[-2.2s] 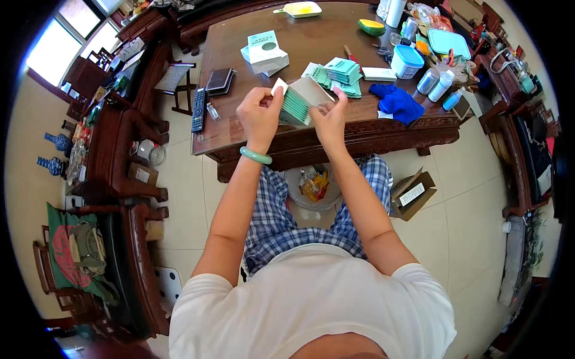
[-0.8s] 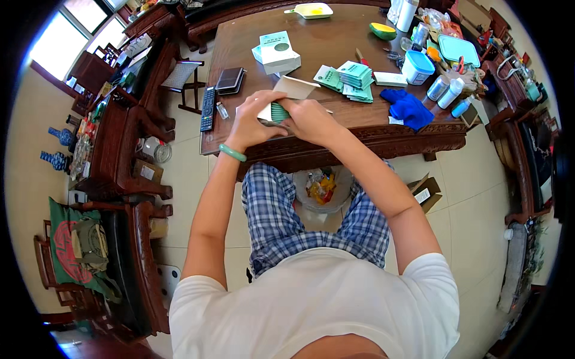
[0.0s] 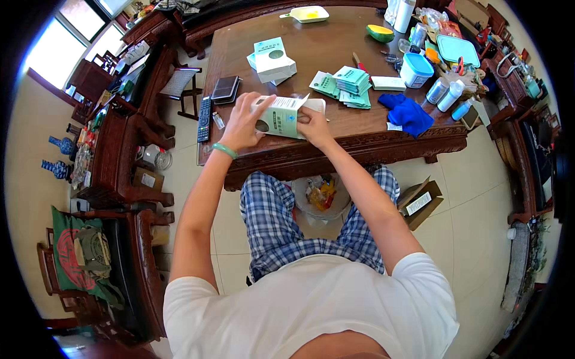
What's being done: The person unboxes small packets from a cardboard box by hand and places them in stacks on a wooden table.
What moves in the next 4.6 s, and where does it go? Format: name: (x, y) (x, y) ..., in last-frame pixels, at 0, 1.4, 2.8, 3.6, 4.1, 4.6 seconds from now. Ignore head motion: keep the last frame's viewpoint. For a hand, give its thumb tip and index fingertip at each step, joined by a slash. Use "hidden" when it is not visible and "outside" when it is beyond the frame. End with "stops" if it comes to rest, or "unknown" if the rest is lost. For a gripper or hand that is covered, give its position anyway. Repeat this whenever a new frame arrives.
green and white cardboard box: (278, 118) (255, 115) (264, 122) (254, 129) (256, 130) (259, 129)
bunch of mint green packets: hidden (340, 89) (328, 108) stops
left hand: (260, 131)/(273, 94) (263, 137)/(229, 100) (260, 96)/(257, 85) (248, 102)/(258, 92) (255, 102)/(261, 96) (249, 111)/(257, 103)
right hand: (292, 119)/(291, 106) (328, 88)/(344, 96) (294, 77)/(284, 76) (277, 106)/(269, 98) (276, 108)/(264, 101) (270, 126)/(258, 105)

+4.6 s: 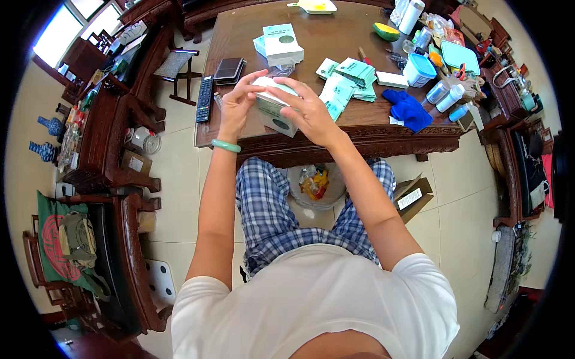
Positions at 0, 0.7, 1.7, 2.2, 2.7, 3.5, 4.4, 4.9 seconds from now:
green and white cardboard box: (277, 108) (277, 104) (421, 148) (409, 200) (406, 203) (414, 199) stops
green and white cardboard box: (282, 43) (282, 43) (282, 43) (282, 43) (282, 43) (242, 84) (258, 97) (266, 97)
bunch of mint green packets: (336, 94) (336, 94) (336, 94) (336, 94) (336, 94) (341, 87) (341, 78) (341, 78)
left hand: (259, 91)/(267, 84) (262, 90)/(270, 81) (363, 138)/(371, 90) (309, 188)/(317, 175) (282, 74)/(262, 61) (252, 88)/(207, 63) (270, 112)/(231, 74) (283, 98)/(238, 73)
right hand: (281, 108)/(270, 86) (287, 107)/(281, 93) (423, 160)/(446, 147) (419, 196)/(428, 197) (410, 195)/(422, 192) (308, 112)/(312, 86) (321, 100)/(322, 95) (303, 58)/(302, 63)

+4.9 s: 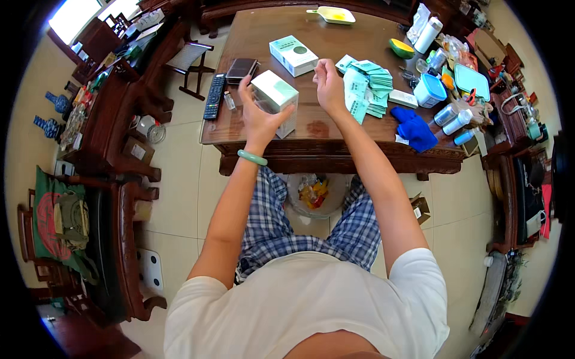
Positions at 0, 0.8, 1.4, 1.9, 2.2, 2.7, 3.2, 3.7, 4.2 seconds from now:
thin metal tool: (324, 111) (309, 105) (309, 101) (304, 112) (313, 103) (307, 108) (305, 108) (302, 102) hidden
left hand: (292, 104)/(249, 75) (303, 105)/(262, 83) (302, 106)/(262, 84) (301, 106)/(265, 82) (300, 105)/(263, 72) (293, 101)/(289, 94) (285, 97)/(284, 90) (284, 97)/(276, 89) (300, 109)/(268, 71)
right hand: (316, 67)/(314, 71) (312, 105)/(312, 108) (313, 102)/(313, 105) (303, 111)/(305, 115) (323, 103)/(328, 106) (314, 108)/(318, 109) (308, 106)/(313, 109) (305, 97)/(310, 98) (296, 104)/(301, 95)

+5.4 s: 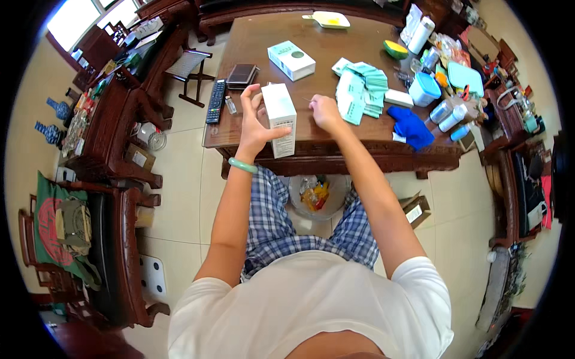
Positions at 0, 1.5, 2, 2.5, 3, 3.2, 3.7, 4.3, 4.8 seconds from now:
green and white cardboard box: (279, 118) (323, 149) (311, 145) (291, 140) (303, 144) (296, 143) (298, 144) (282, 137) (294, 132)
left hand: (291, 128)/(261, 84) (335, 172)/(317, 117) (320, 157)/(308, 119) (311, 155)/(328, 129) (298, 155)/(298, 117) (294, 153)/(294, 116) (299, 152)/(298, 117) (283, 144)/(314, 121) (294, 143)/(333, 127)
right hand: (311, 100)/(313, 102) (350, 120)/(348, 121) (325, 152)/(331, 119) (323, 155)/(323, 132) (338, 134)/(344, 111) (325, 157)/(317, 149) (308, 161)/(309, 142) (308, 151)/(314, 132) (310, 149)/(309, 129)

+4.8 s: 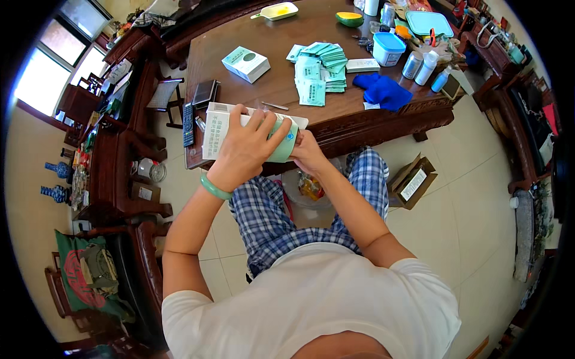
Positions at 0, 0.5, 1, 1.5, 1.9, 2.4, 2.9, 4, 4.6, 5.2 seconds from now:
green and white cardboard box: (252, 134) (253, 107) (252, 108) (214, 94) (227, 104) (258, 121) (244, 126) (370, 143) (402, 167) (437, 181)
bunch of mint green packets: hidden hidden hidden (292, 91) (296, 75) (290, 89) stops
left hand: (256, 144)/(286, 118) (262, 125)/(291, 100) (260, 122)/(286, 95) (216, 101)/(222, 67) (244, 121)/(206, 82) (275, 135)/(244, 105) (263, 120)/(233, 97) (374, 154)/(372, 117) (401, 182)/(404, 150) (319, 180)/(310, 158)
right hand: (276, 145)/(272, 126) (274, 118)/(270, 104) (270, 100)/(266, 95) (288, 86)/(290, 81) (285, 71)/(308, 65) (260, 112)/(253, 92) (251, 113)/(239, 94) (366, 151)/(379, 117) (391, 179)/(397, 159) (439, 177)/(446, 175)

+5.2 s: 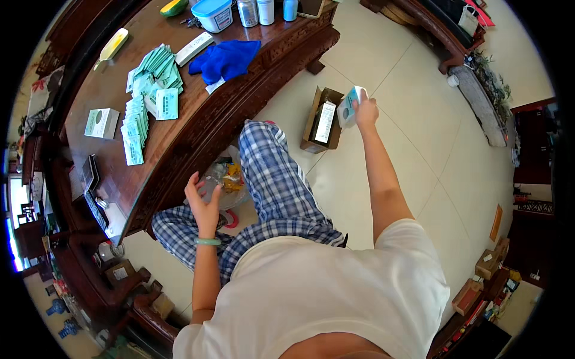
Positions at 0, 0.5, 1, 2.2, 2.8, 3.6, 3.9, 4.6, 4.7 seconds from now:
green and white cardboard box: (351, 106) (328, 119) (370, 110) (326, 124) stops
green and white cardboard box: (102, 123) (102, 123) (102, 123) (85, 170) (108, 206) (106, 195) stops
bunch of mint green packets: (135, 133) (135, 133) (135, 133) (135, 136) (123, 127) (104, 148) stops
thin metal tool: (134, 153) (134, 153) (134, 153) (134, 153) (134, 153) (116, 143) (97, 182) (109, 177) (110, 176)
left hand: (219, 184)/(198, 170) (215, 194)/(199, 180) (158, 190)/(148, 184) (101, 165)/(90, 158) (126, 201)/(104, 197) (128, 187)/(86, 194) (117, 174)/(87, 183) (119, 170)/(91, 193) (119, 170)/(91, 193)
right hand: (352, 100)/(359, 93) (328, 105)/(350, 98) (336, 122)/(345, 116) (153, 155)/(132, 151) (136, 135)/(132, 123) (117, 144)/(118, 142) (104, 169)/(106, 166) (117, 168)/(118, 175) (117, 167)/(117, 175)

